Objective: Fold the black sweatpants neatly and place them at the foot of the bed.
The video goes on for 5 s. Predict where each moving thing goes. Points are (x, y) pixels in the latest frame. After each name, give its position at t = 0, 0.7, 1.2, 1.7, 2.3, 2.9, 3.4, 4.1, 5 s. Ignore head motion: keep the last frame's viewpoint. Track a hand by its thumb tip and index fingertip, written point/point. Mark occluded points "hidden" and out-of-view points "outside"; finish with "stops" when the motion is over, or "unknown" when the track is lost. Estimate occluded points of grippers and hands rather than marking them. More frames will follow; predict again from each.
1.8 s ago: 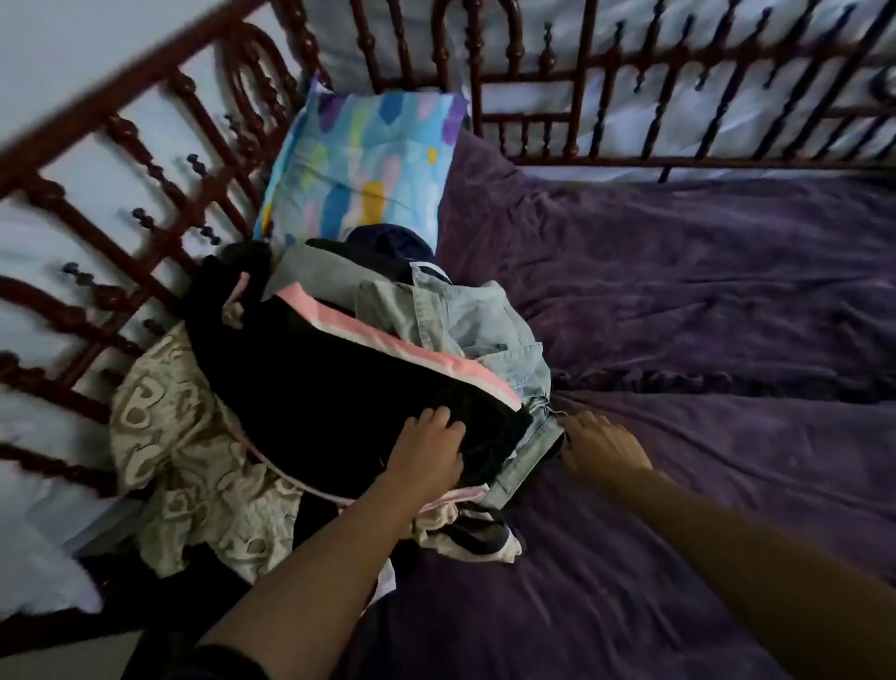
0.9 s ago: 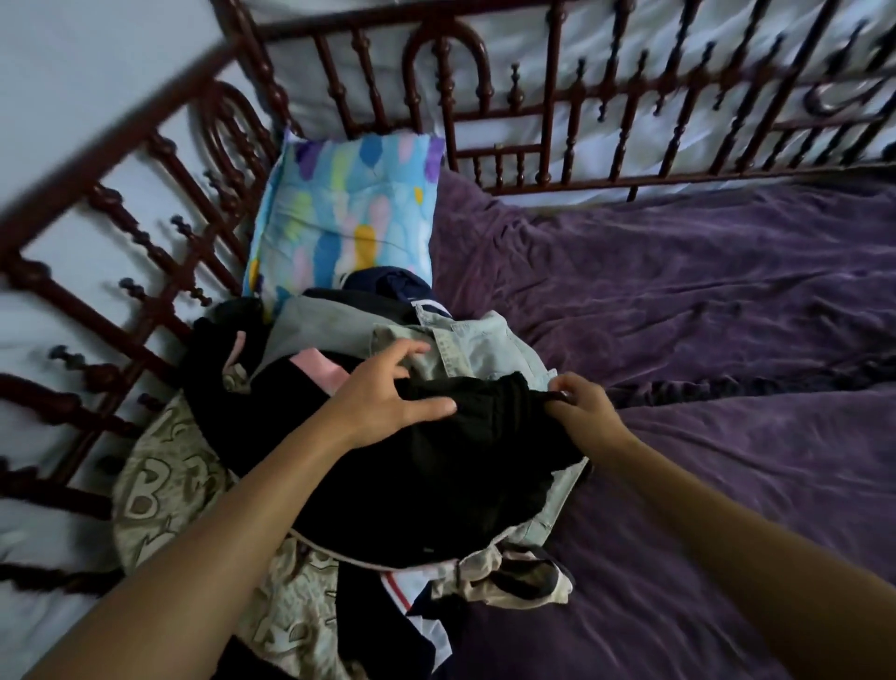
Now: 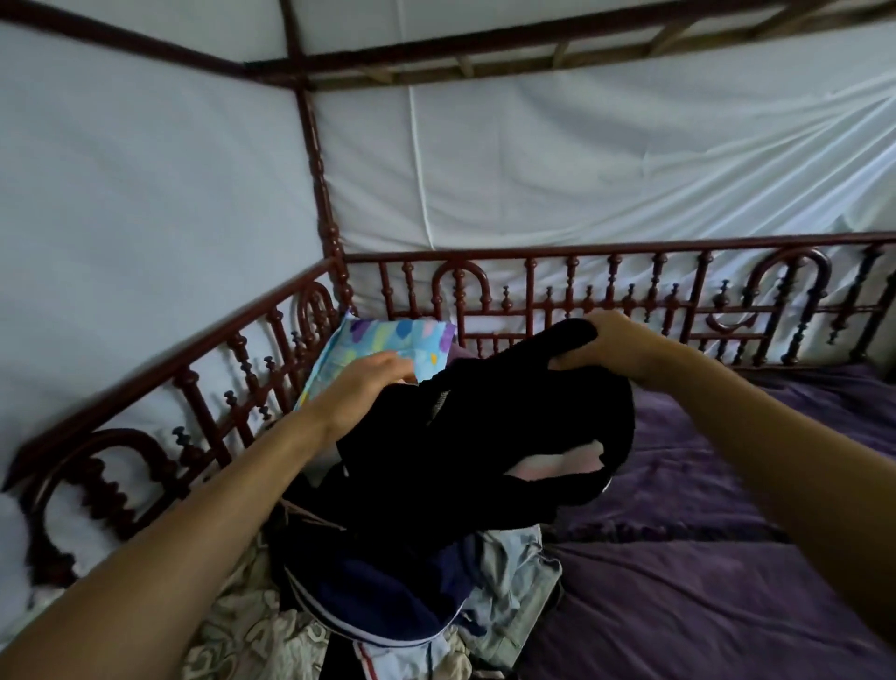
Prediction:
black sweatpants with pink stripes: (476, 435) (459, 391) (595, 487) (838, 636) outside outside outside (831, 669) outside
left hand: (415, 368)/(416, 389) (384, 248)/(387, 257) (603, 328)/(594, 317) (838, 467)/(857, 459) outside (890, 618)/outside (668, 659)/(644, 638) (595, 558)/(600, 553) outside
right hand: (551, 370)/(549, 355) (602, 301)/(604, 266) (832, 478)/(835, 460) outside outside outside (817, 641)/(799, 624) (727, 573)/(731, 580) outside

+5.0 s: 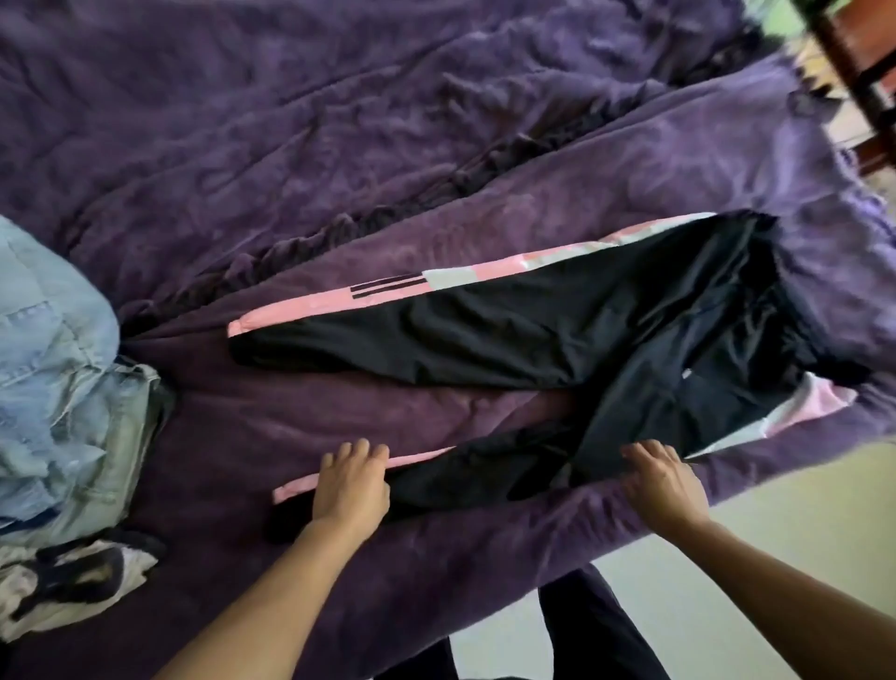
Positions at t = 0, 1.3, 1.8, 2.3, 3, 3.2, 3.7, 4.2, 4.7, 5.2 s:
black sweatpants with pink stripes: (574, 365) (645, 371) (594, 382) (572, 383) (577, 413) (589, 423) (601, 400) (637, 387) (615, 349) (560, 329)
left hand: (382, 473)/(386, 451) (545, 537)/(542, 502) (339, 519)/(341, 477) (274, 503)/(261, 501) (278, 583)/(286, 591) (364, 565)/(367, 549) (626, 529)/(629, 513) (667, 491)/(661, 490) (590, 354)/(591, 361) (538, 260)/(524, 265)
right hand: (628, 483)/(624, 460) (722, 433)/(720, 430) (529, 517)/(513, 496) (483, 437)/(482, 423) (558, 530)/(562, 496) (533, 564)/(535, 515) (783, 465)/(774, 432) (839, 431)/(817, 420) (809, 286)/(811, 278) (725, 242)/(730, 240)

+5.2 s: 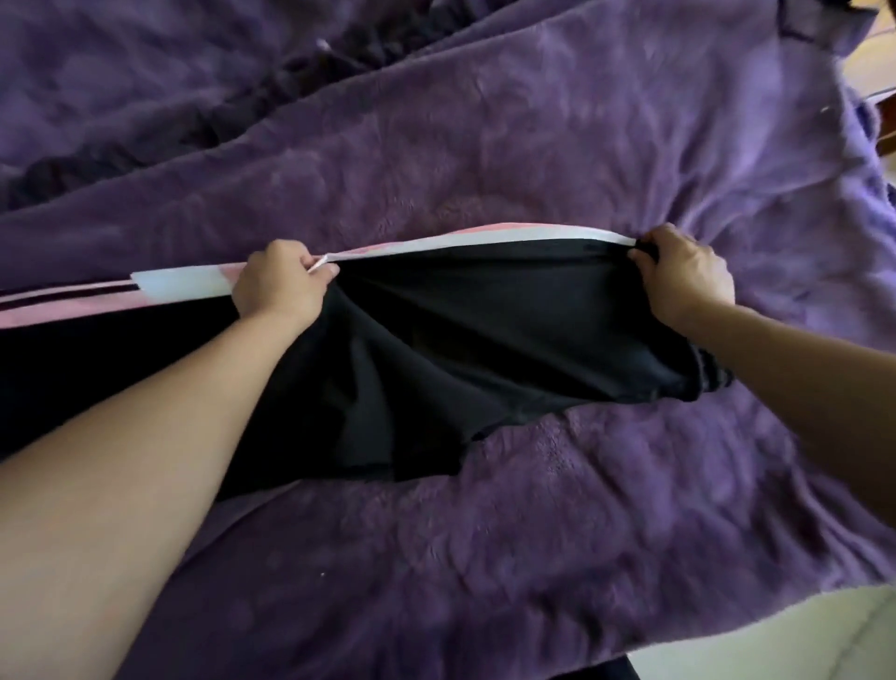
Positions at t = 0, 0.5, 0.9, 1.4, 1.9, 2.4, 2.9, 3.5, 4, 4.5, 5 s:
black sweatpants with pink stripes: (378, 365) (321, 371) (276, 368) (83, 444) (180, 370) (133, 370) (242, 369) (350, 351) (368, 349) (284, 372) (283, 375)
left hand: (334, 261)/(316, 267) (185, 399)/(166, 393) (49, 670)/(11, 631) outside outside outside (89, 342)/(70, 276) (396, 391)/(402, 328) (343, 381)/(349, 346) (265, 416)/(270, 367) (338, 415)/(359, 366)
right hand: (634, 249)/(647, 245) (496, 272)/(491, 242) (237, 403)/(221, 372) (206, 330)/(229, 326) (117, 359)/(121, 323) (134, 384)/(158, 322) (277, 372)/(301, 324) (610, 319)/(659, 272) (605, 295)/(667, 240) (306, 394)/(326, 360) (450, 321)/(463, 326)

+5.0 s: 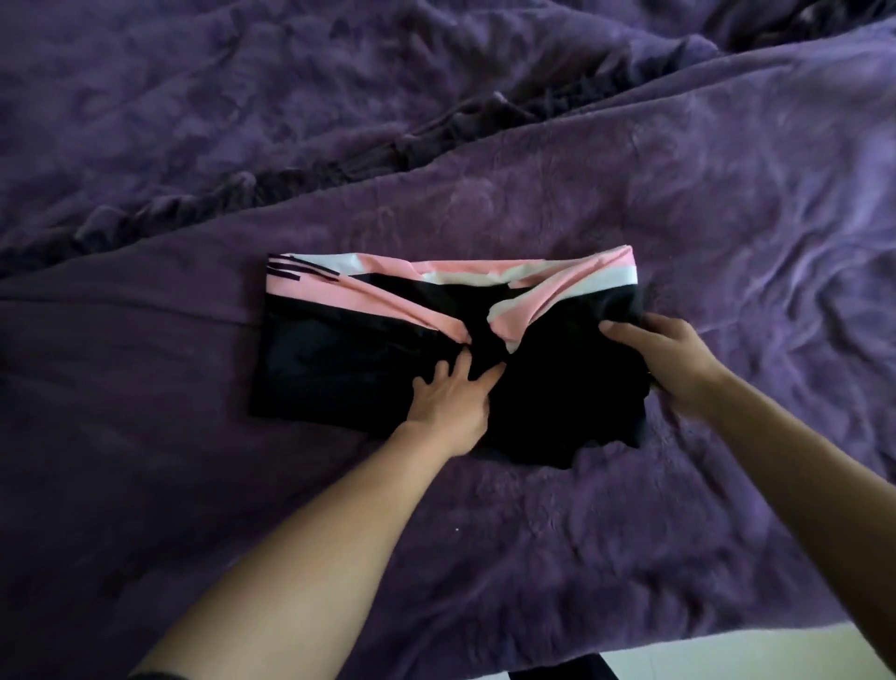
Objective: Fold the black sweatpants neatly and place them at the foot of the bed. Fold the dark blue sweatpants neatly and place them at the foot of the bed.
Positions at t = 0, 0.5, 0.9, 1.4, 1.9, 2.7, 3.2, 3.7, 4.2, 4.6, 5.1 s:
black sweatpants with pink stripes: (455, 358) (298, 351) (260, 361) (322, 350) (491, 354) outside outside stops
left hand: (483, 398)/(500, 358) (197, 408)/(213, 391) (207, 358)/(206, 336) (308, 319)/(289, 284) (444, 311)/(435, 283) outside/(879, 317) (825, 397)/(790, 385) outside outside outside outside
right hand: (600, 327)/(603, 333) (278, 305)/(310, 306) (340, 325)/(349, 290) (365, 340)/(410, 298) (524, 341)/(559, 291) outside outside (647, 578)/(619, 532) outside outside outside

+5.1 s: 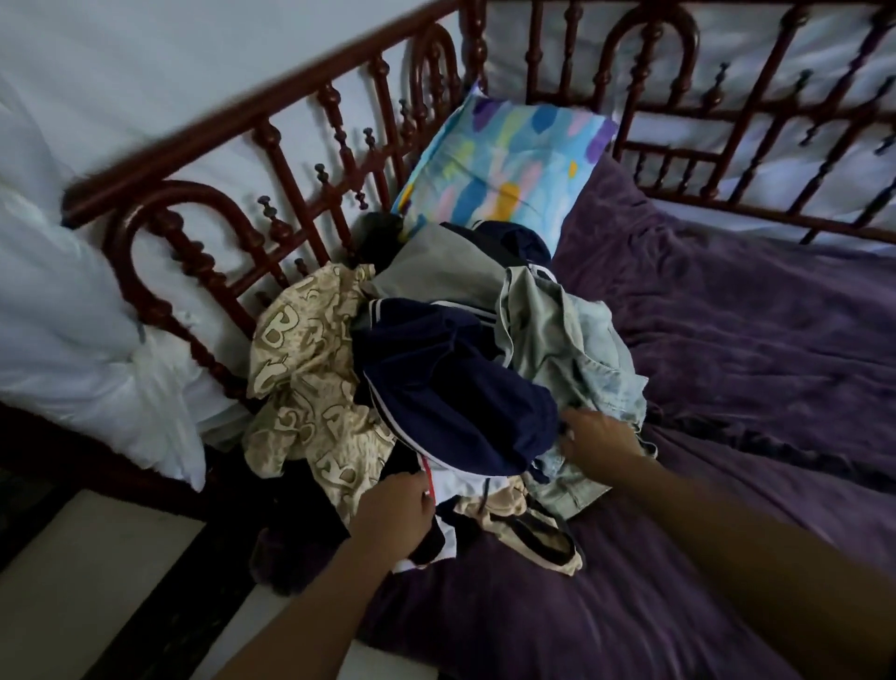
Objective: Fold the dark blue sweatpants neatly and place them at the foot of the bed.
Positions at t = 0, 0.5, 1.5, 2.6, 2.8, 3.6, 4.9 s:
dark blue sweatpants with white stripes: (451, 386) (436, 385) (391, 326) (371, 281) (380, 238) (772, 399) outside
left hand: (430, 485)/(427, 485) (424, 430)/(424, 398) (326, 250)/(343, 260) (278, 99)/(258, 90) (281, 77)/(267, 50) outside outside
right hand: (561, 430)/(559, 417) (474, 378)/(488, 393) (467, 255)/(462, 256) (588, 242)/(592, 241) (669, 140)/(650, 137) unknown

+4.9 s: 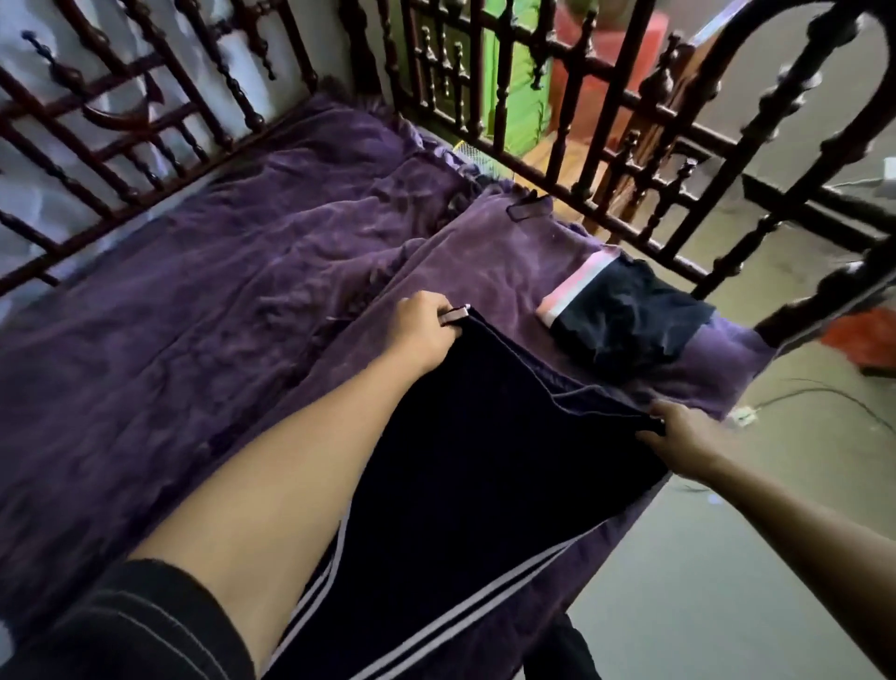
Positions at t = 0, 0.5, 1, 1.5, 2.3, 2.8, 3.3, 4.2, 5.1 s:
dark blue sweatpants with white stripes: (462, 505) (481, 512) (451, 539) (442, 507) (404, 539) (363, 535) (363, 535) (363, 535) (375, 515)
left hand: (456, 328)/(452, 325) (423, 394)/(424, 386) (344, 571)/(329, 564) (261, 483)/(256, 479) outside outside outside outside/(437, 666) (424, 548)/(421, 545)
right hand: (637, 432)/(648, 424) (583, 413)/(578, 393) (446, 401)/(434, 391) (419, 362)/(418, 348) (250, 580)/(239, 565) (175, 620)/(172, 605) outside (512, 532)/(508, 511) (586, 393)/(592, 391)

